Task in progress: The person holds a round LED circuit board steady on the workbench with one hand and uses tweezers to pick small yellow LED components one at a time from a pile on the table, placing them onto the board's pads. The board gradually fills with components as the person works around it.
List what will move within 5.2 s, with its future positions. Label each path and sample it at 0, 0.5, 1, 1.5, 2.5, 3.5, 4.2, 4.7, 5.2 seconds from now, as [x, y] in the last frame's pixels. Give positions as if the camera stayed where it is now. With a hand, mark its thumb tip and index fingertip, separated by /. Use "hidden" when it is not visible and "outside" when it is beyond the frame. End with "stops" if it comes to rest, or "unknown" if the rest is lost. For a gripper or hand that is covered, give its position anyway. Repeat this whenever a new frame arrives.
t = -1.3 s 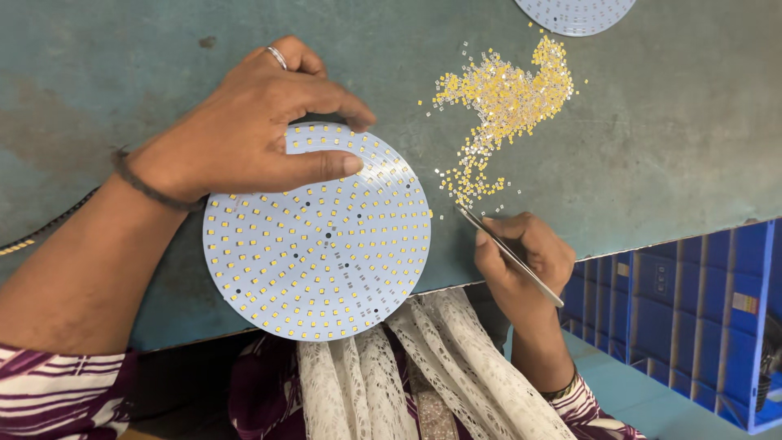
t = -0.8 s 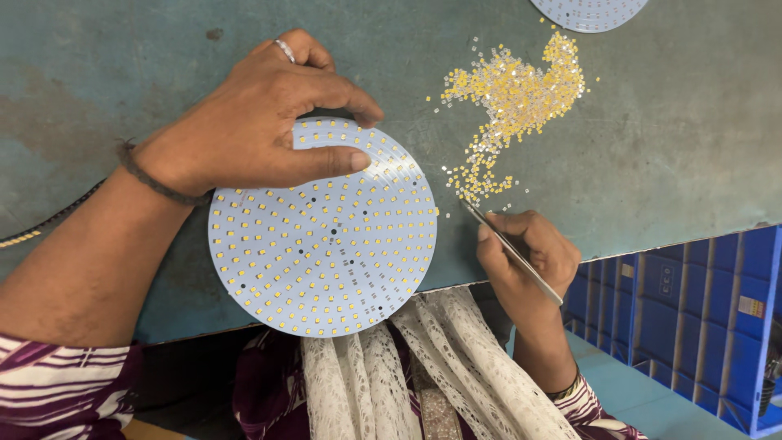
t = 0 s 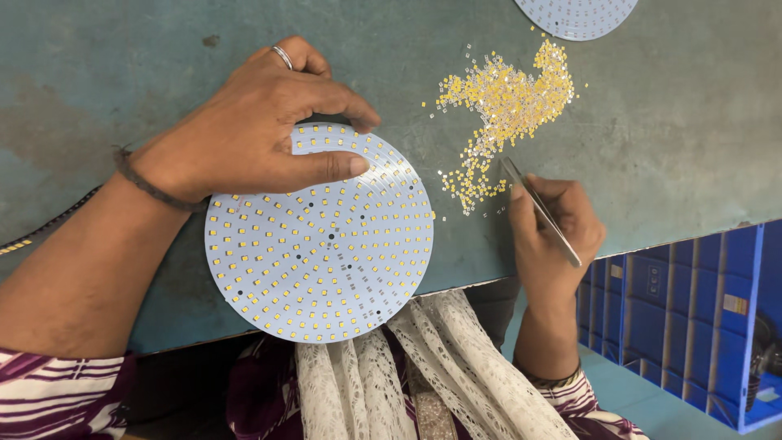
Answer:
round LED circuit board with yellow chips: [319, 233] [315, 236] [314, 237] [315, 236] [315, 237] [333, 219] [317, 230] [308, 238] [311, 237]
metal tweezers: [542, 213] [509, 288] [515, 262] [507, 263] [505, 249] [449, 319] [527, 275] [517, 256] [504, 255]
left hand: [357, 175]/[368, 125] [354, 181]/[365, 129] [350, 182]/[361, 130] [353, 183]/[363, 130] [352, 181]/[362, 130] [384, 154]/[388, 108] [352, 171]/[365, 123] [342, 183]/[353, 132] [346, 182]/[355, 131]
right hand: [515, 192]/[524, 191] [481, 265]/[494, 260] [482, 236]/[497, 237] [479, 238]/[495, 237] [481, 228]/[493, 222] [417, 298]/[434, 296] [505, 268]/[516, 255] [501, 241]/[512, 244] [490, 241]/[505, 243]

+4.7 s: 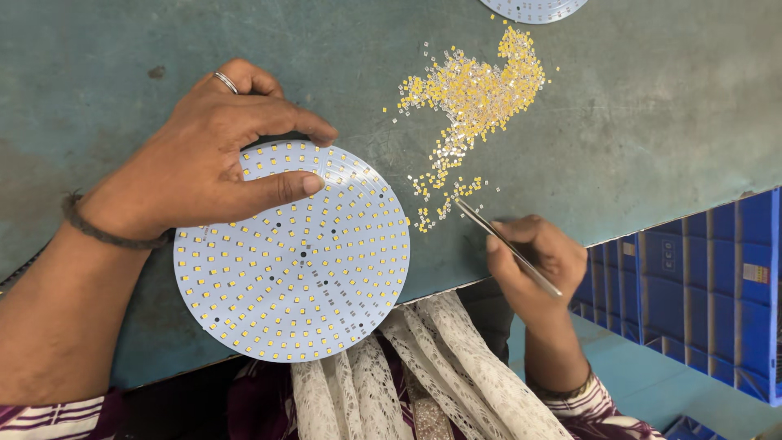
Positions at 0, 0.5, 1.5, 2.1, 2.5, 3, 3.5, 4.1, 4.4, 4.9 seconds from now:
round LED circuit board with yellow chips: [292, 251] [294, 250] [312, 228] [310, 221] [279, 185] [284, 197] [282, 216] [282, 224] [292, 216] [291, 209]
metal tweezers: [508, 247] [495, 247] [449, 328] [490, 245] [484, 158] [484, 192] [572, 139] [524, 280] [524, 285] [442, 285]
left hand: [316, 194]/[325, 141] [320, 193]/[327, 139] [341, 161]/[345, 116] [182, 165]/[186, 125] [110, 158]/[111, 118] [195, 30]/[218, 24] [189, 77]/[216, 57] [199, 79]/[227, 53] [224, 78]/[241, 77] [224, 70]/[229, 83]
right hand: [490, 234]/[502, 236] [480, 234]/[494, 235] [433, 317]/[449, 317] [493, 237]/[485, 251] [485, 151]/[476, 156] [485, 185]/[455, 189] [580, 120]/[559, 102] [486, 273]/[492, 257] [486, 270]/[495, 260] [405, 267]/[429, 262]

